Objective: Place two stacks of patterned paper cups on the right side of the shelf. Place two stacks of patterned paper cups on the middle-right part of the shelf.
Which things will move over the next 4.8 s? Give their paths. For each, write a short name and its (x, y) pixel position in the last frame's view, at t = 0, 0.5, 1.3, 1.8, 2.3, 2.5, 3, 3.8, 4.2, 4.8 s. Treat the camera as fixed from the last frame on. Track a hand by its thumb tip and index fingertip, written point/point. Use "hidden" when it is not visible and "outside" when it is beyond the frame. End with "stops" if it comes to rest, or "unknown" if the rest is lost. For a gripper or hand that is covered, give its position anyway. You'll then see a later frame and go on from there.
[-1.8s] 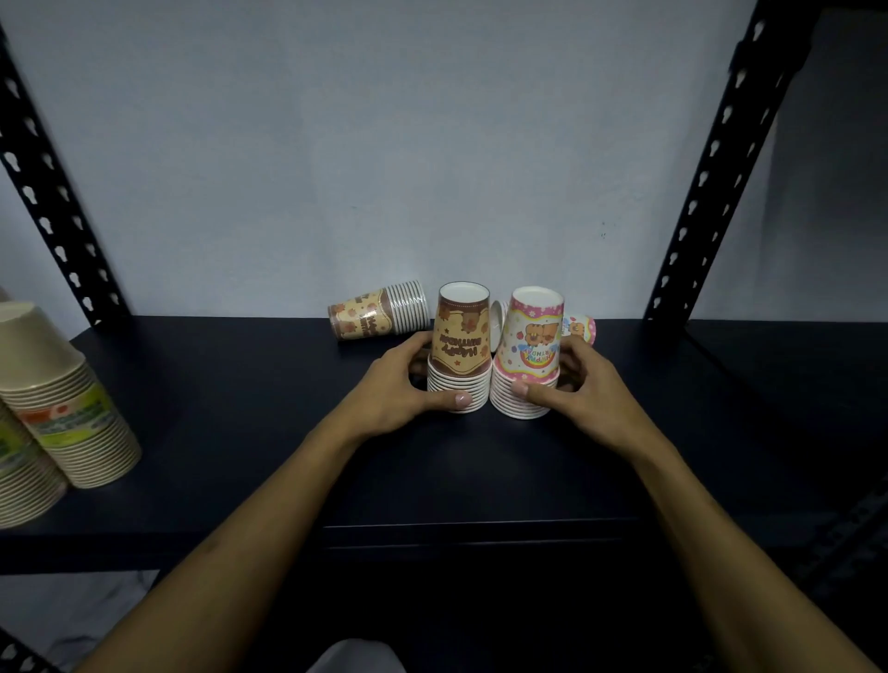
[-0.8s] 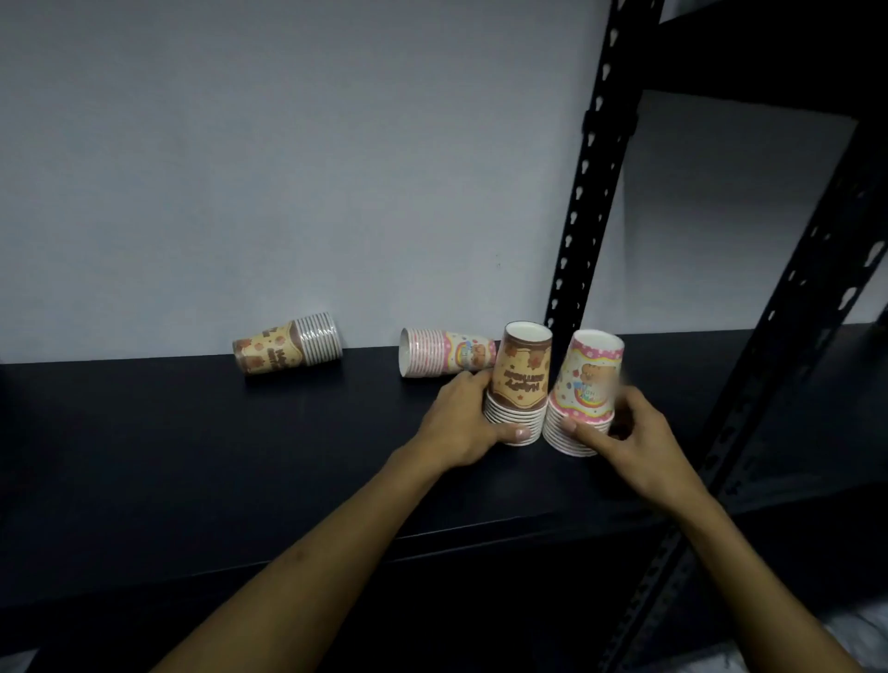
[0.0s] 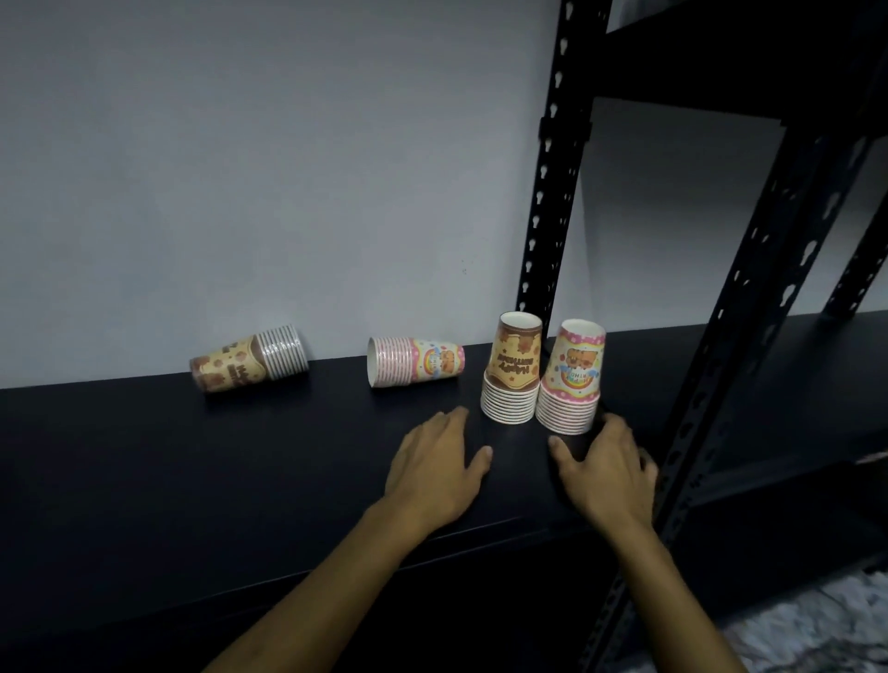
brown patterned paper cup stack: (250, 359) (250, 359) (246, 355) (239, 361) (273, 367) (270, 366) (270, 367) (273, 399) (351, 428) (510, 410)
pink patterned paper cup stack: (416, 361) (416, 361) (376, 361) (348, 339) (321, 358) (319, 361) (322, 361) (332, 386) (420, 419) (584, 424)
left hand: (491, 444)/(464, 404) (300, 406)/(277, 367) (229, 365)/(193, 342) (241, 338)/(219, 308) (273, 417)/(264, 362) (281, 410)/(258, 365) (284, 398)/(265, 364) (278, 442)/(264, 396) (358, 477)/(338, 433) (516, 449)/(500, 401)
right hand: (553, 438)/(606, 418) (418, 441)/(442, 421) (379, 327)/(413, 348) (345, 349)/(392, 313) (328, 389)/(333, 358) (317, 392)/(330, 359) (311, 407)/(331, 357) (314, 437)/(345, 377) (397, 471)/(427, 410) (547, 471)/(581, 417)

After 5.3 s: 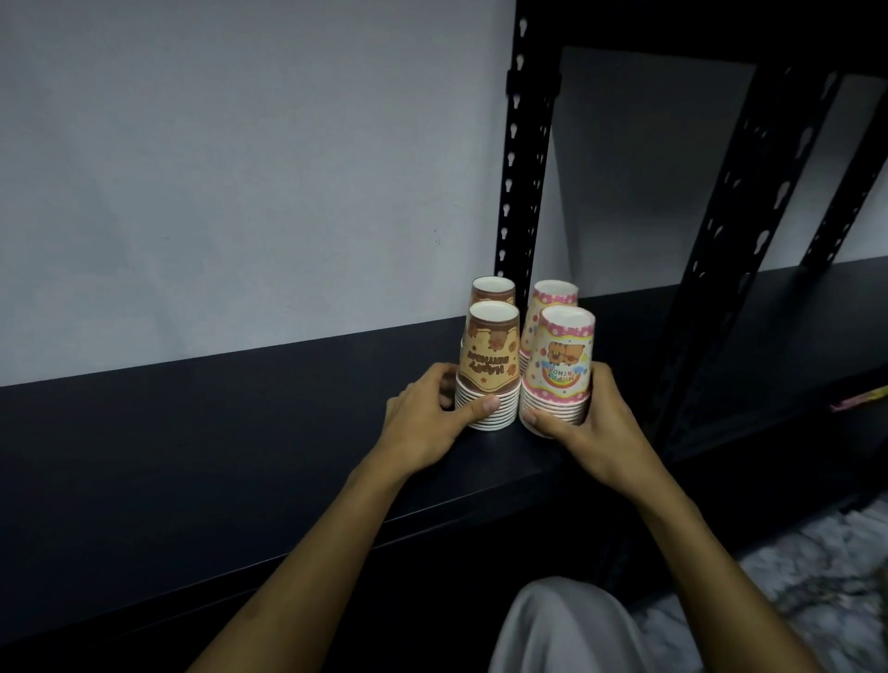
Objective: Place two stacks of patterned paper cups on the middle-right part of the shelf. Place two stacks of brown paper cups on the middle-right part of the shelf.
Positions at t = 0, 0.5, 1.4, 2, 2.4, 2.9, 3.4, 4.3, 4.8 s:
brown patterned paper cup stack: (490, 365) (486, 364) (473, 383) stops
plain tan paper cup stack: outside outside outside outside outside outside outside outside (127, 357)
plain tan paper cup stack: outside outside outside outside outside outside outside (133, 404) (215, 344)
left hand: (498, 397)/(466, 367) (495, 399)/(467, 372) (469, 454)/(416, 413) (231, 574)/(214, 502) (84, 617)/(48, 555) outside outside (95, 474)/(54, 437) (192, 395)/(162, 367)
right hand: (526, 419)/(562, 369) (523, 412)/(566, 360) (542, 450)/(592, 421) (345, 519)/(372, 481) (175, 544)/(214, 478) (48, 545)/(100, 475) outside (116, 456)/(141, 398) (205, 395)/(219, 345)

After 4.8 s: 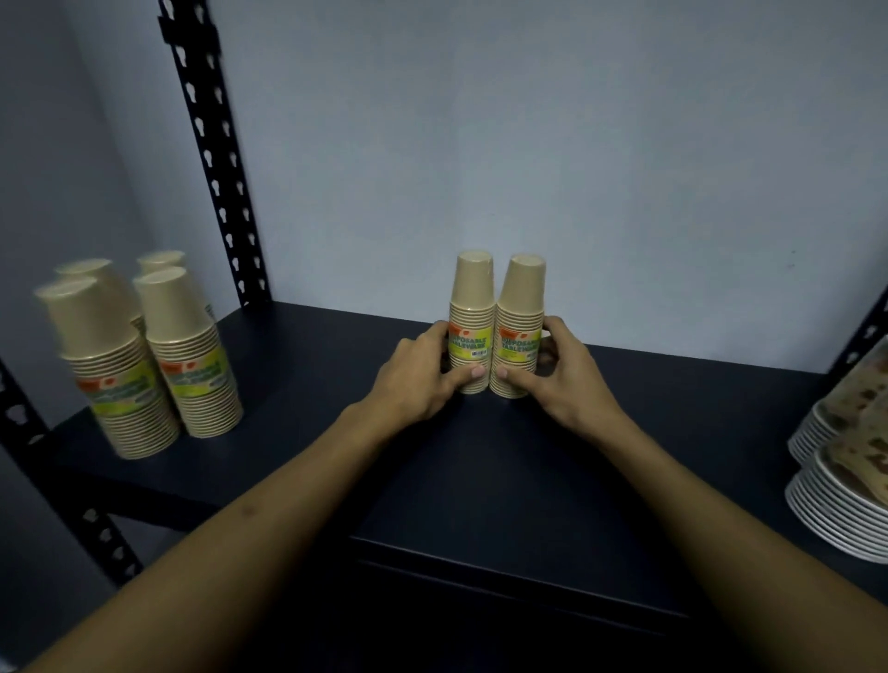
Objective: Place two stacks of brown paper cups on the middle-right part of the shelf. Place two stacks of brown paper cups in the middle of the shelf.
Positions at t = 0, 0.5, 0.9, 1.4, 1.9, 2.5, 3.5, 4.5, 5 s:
plain tan paper cup stack: (470, 322) (483, 294) (484, 291) (484, 291) (484, 291) (475, 286) stops
plain tan paper cup stack: (518, 326) (523, 296) (522, 293) (523, 291) (524, 290) (515, 290) stops
plain tan paper cup stack: (110, 369) (110, 369) (110, 369) (110, 369) (110, 369) (110, 369) (114, 369) (367, 379) (469, 387)
plain tan paper cup stack: (190, 354) (190, 354) (190, 354) (190, 354) (190, 354) (190, 354) (187, 355) (426, 378) (532, 392)
left hand: (487, 369)/(463, 333) (494, 340)/(472, 307) (495, 341)/(474, 309) (495, 348)/(473, 310) (498, 355)/(458, 314) (476, 385)/(433, 352) (77, 300)/(33, 269) (363, 348)/(345, 302) (473, 362)/(449, 303)
right hand: (497, 373)/(518, 327) (501, 337)/(524, 307) (502, 336)/(524, 308) (501, 337)/(526, 310) (501, 343)/(540, 308) (514, 390)/(537, 365) (147, 305)/(201, 268) (417, 363)/(432, 324) (538, 377)/(548, 342)

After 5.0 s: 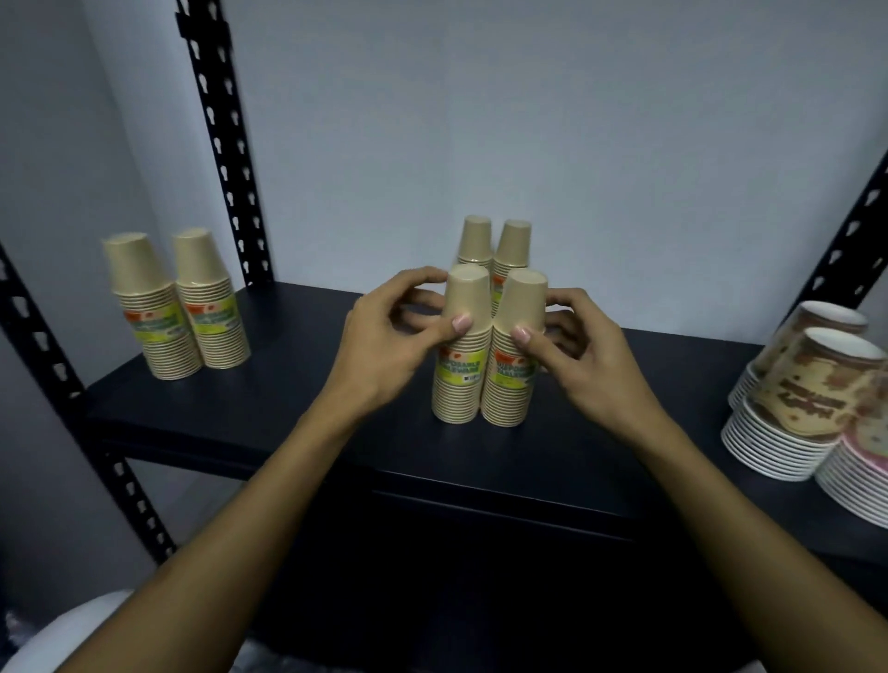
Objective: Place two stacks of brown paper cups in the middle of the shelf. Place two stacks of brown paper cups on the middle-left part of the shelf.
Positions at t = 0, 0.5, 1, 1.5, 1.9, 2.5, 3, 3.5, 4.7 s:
plain tan paper cup stack: (462, 346) (460, 343) (463, 313) (470, 289) (470, 286) (471, 281) (470, 279) (461, 270) (461, 270)
plain tan paper cup stack: (515, 348) (510, 346) (507, 318) (506, 294) (507, 288) (507, 284) (506, 280) (497, 272) (497, 272)
left hand: (467, 318)/(446, 271) (462, 398)/(453, 354) (465, 359)/(463, 322) (469, 334)/(464, 306) (466, 329)/(464, 299) (471, 326)/(458, 304) (471, 324)/(458, 304) (468, 342)/(439, 316) (147, 272)/(94, 246)
right hand: (519, 332)/(528, 305) (498, 403)/(499, 353) (488, 374)/(498, 325) (489, 344)/(502, 310) (490, 339)/(513, 312) (492, 332)/(517, 312) (489, 329)/(513, 311) (485, 349)/(526, 323) (189, 280)/(231, 245)

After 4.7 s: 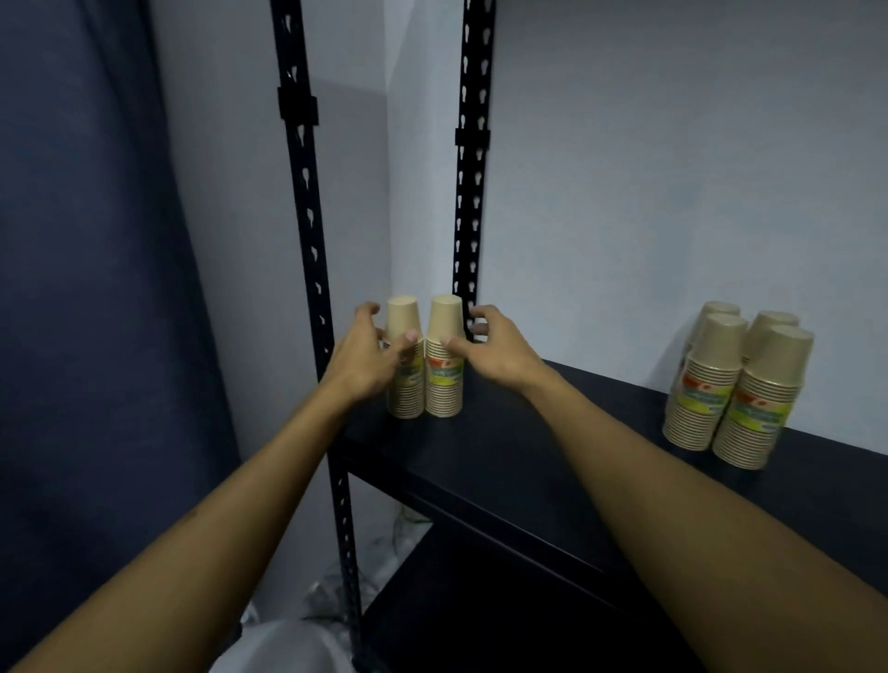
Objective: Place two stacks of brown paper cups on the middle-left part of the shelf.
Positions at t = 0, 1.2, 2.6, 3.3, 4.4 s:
plain tan paper cup stack: (404, 357) (686, 417) (708, 402) (710, 403) (721, 412)
plain tan paper cup stack: (444, 355) (755, 435) (771, 419) (771, 420) (778, 425)
left hand: (416, 330)/(380, 304) (712, 424)/(680, 374) (718, 457)/(687, 405) (719, 457)/(688, 408) (712, 527)/(647, 463)
right hand: (442, 340)/(471, 311) (753, 438)/(758, 406) (746, 461)/(774, 420) (746, 462)/(774, 421) (832, 559)/(849, 538)

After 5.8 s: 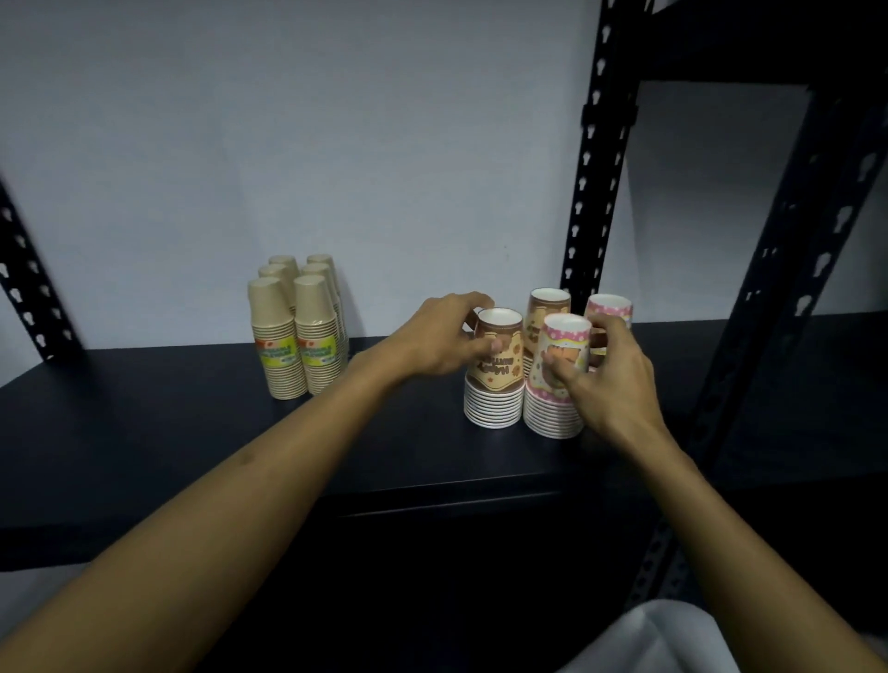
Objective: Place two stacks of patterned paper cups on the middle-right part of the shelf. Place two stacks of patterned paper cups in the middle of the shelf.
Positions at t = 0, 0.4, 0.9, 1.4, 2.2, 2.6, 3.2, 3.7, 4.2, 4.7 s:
brown patterned paper cup stack: (495, 368) (408, 358) (394, 353) (383, 331) (370, 319) stops
pink patterned paper cup stack: (558, 376) (464, 355) (450, 348) (433, 327) (417, 316) stops
left hand: (500, 345)/(493, 307) (408, 335)/(396, 310) (401, 321)/(416, 290) (385, 303)/(400, 280) (375, 287)/(386, 270) (369, 288)/(381, 269) (374, 292)/(383, 267) (372, 291)/(383, 267) (467, 264)/(465, 232) (558, 368)/(536, 320)
right hand: (548, 356)/(581, 315) (455, 341)/(478, 300) (440, 328)/(446, 299) (423, 306)/(428, 279) (408, 300)/(413, 271) (408, 297)/(412, 268) (409, 296)/(410, 271) (407, 296)/(411, 274) (540, 261)/(546, 247) (577, 372)/(607, 342)

